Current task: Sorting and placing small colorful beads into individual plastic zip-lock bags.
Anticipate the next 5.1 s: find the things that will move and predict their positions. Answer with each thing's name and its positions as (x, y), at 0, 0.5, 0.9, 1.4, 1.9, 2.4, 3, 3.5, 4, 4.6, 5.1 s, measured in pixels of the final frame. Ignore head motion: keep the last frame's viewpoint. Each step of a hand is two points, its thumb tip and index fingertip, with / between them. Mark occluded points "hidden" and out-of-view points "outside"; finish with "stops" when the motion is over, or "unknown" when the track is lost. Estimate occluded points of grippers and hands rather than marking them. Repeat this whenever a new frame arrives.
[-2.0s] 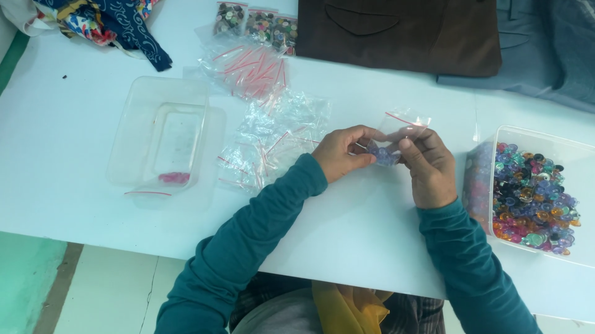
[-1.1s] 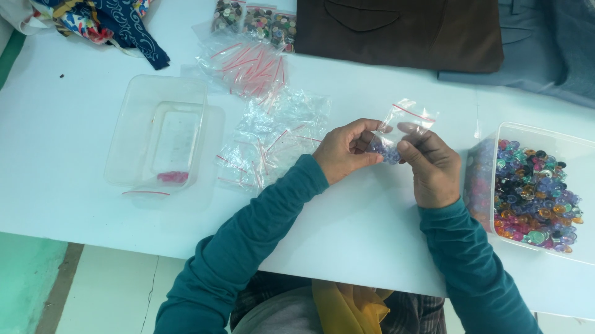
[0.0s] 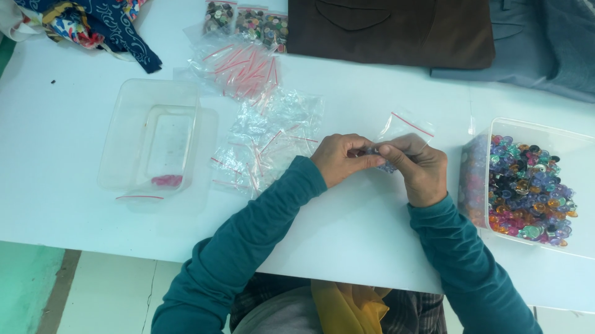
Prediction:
small zip-lock bag of purple beads: (398, 139) (390, 130) (389, 132) (384, 129) (387, 130) (388, 127) (387, 130) (388, 133) (396, 148) (394, 149) (394, 141)
left hand: (383, 163)/(380, 154) (378, 144)/(374, 144) (374, 143)/(371, 144) (373, 145)/(369, 143) (379, 146)/(375, 145) (379, 147)/(377, 141) (384, 151)/(381, 143) (384, 158)/(381, 147) (386, 168)/(380, 162) (384, 168)/(378, 165) (388, 160)/(384, 155)
right hand: (377, 146)/(379, 147) (386, 141)/(389, 146) (381, 143)/(384, 148) (376, 143)/(378, 142) (382, 146)/(383, 144) (382, 145)/(385, 143) (375, 145)/(378, 140) (376, 148)/(382, 140) (386, 149)/(392, 143) (376, 156)/(383, 145) (394, 142)/(397, 138)

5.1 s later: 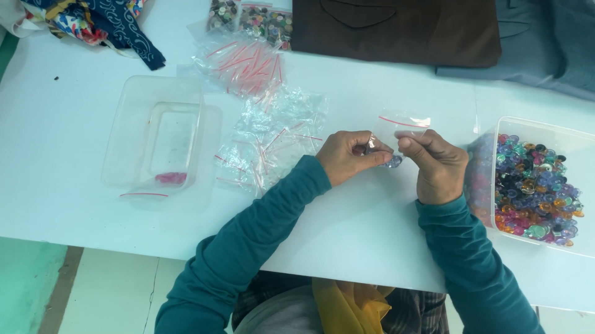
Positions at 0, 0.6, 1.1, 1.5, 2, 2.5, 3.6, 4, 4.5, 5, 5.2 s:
small zip-lock bag of purple beads: (398, 139) (393, 141) (392, 142) (392, 142) (389, 148) (389, 148) (378, 149) (386, 148) (383, 146) (352, 147) (297, 145)
left hand: (392, 158)/(388, 154) (386, 141)/(384, 134) (386, 140)/(384, 136) (387, 141)/(381, 143) (388, 150)/(386, 144) (387, 146)/(387, 141) (381, 136)/(379, 132) (386, 148)/(385, 141) (384, 147)/(380, 144) (351, 150)/(344, 149) (294, 150)/(290, 150)
right hand: (398, 140)/(402, 136) (389, 139)/(393, 135) (392, 138)/(395, 143) (403, 137)/(402, 142) (405, 138)/(404, 136) (400, 138)/(401, 139) (370, 165)/(374, 160) (377, 162)/(381, 157) (370, 168)/(374, 159) (332, 167)/(336, 157) (294, 151)/(297, 145)

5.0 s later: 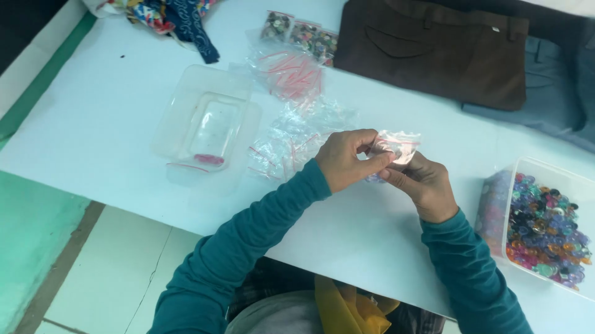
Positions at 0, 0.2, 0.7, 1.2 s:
small zip-lock bag of purple beads: (390, 155) (345, 143) (180, 116) (172, 149)
left hand: (390, 157)/(382, 156) (343, 147)/(336, 147) (172, 117)/(173, 106) (143, 137)/(161, 142)
right hand: (369, 170)/(373, 162) (340, 148)/(343, 144) (189, 117)/(196, 110) (183, 153)/(188, 152)

